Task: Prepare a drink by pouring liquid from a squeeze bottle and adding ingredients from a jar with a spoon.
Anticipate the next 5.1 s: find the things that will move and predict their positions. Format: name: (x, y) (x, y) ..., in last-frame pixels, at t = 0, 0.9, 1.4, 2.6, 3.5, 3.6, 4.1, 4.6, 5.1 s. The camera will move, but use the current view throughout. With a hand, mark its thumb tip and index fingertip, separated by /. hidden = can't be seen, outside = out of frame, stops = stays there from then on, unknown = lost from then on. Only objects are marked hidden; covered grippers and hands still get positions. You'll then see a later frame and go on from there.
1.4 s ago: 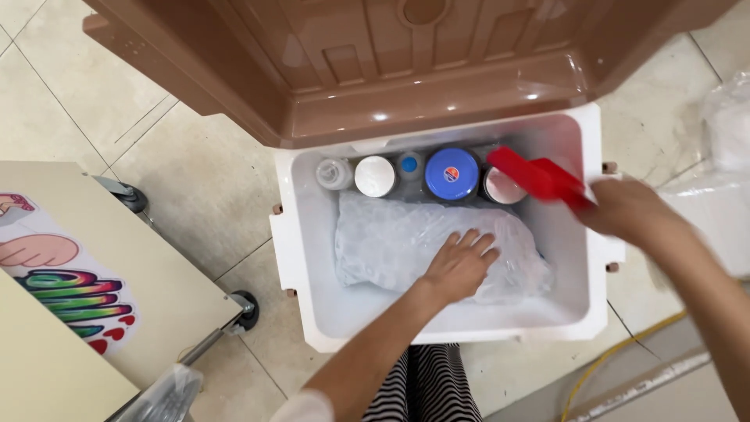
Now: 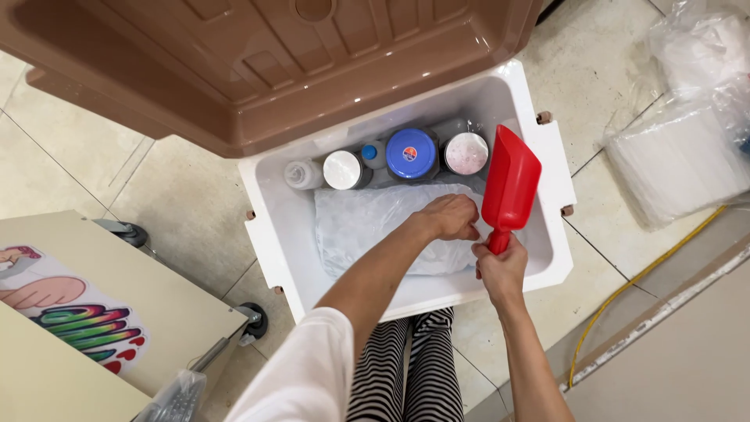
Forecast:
red plastic scoop: (510, 188) (520, 186) (510, 195) (525, 184) (502, 261) (494, 251) (499, 255) (491, 215) (482, 212)
left hand: (471, 237)/(461, 229) (467, 229)/(463, 224) (458, 208)/(465, 203) (432, 189)/(429, 183) (473, 180)/(466, 184) (474, 177)/(470, 184) (468, 212)/(465, 217) (467, 188)/(465, 193) (462, 190)/(457, 196)
right hand: (476, 246)/(485, 244) (476, 243)/(484, 250) (476, 253)/(487, 247) (509, 244)/(520, 232) (504, 280)/(535, 298) (496, 266)/(522, 297) (507, 279)/(531, 290) (500, 232)/(524, 234) (484, 231)/(506, 231)

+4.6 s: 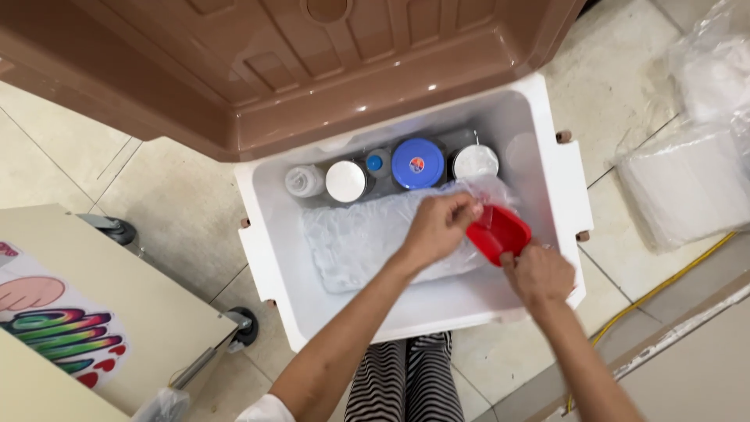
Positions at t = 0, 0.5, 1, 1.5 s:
red plastic scoop: (498, 233) (488, 228) (489, 220) (487, 215)
left hand: (479, 208)/(476, 212) (473, 209)/(467, 215) (481, 202)/(474, 209) (458, 163)/(454, 178)
right hand: (507, 252)/(532, 255) (490, 249)/(513, 250) (494, 241)/(505, 242) (495, 245)/(496, 250)

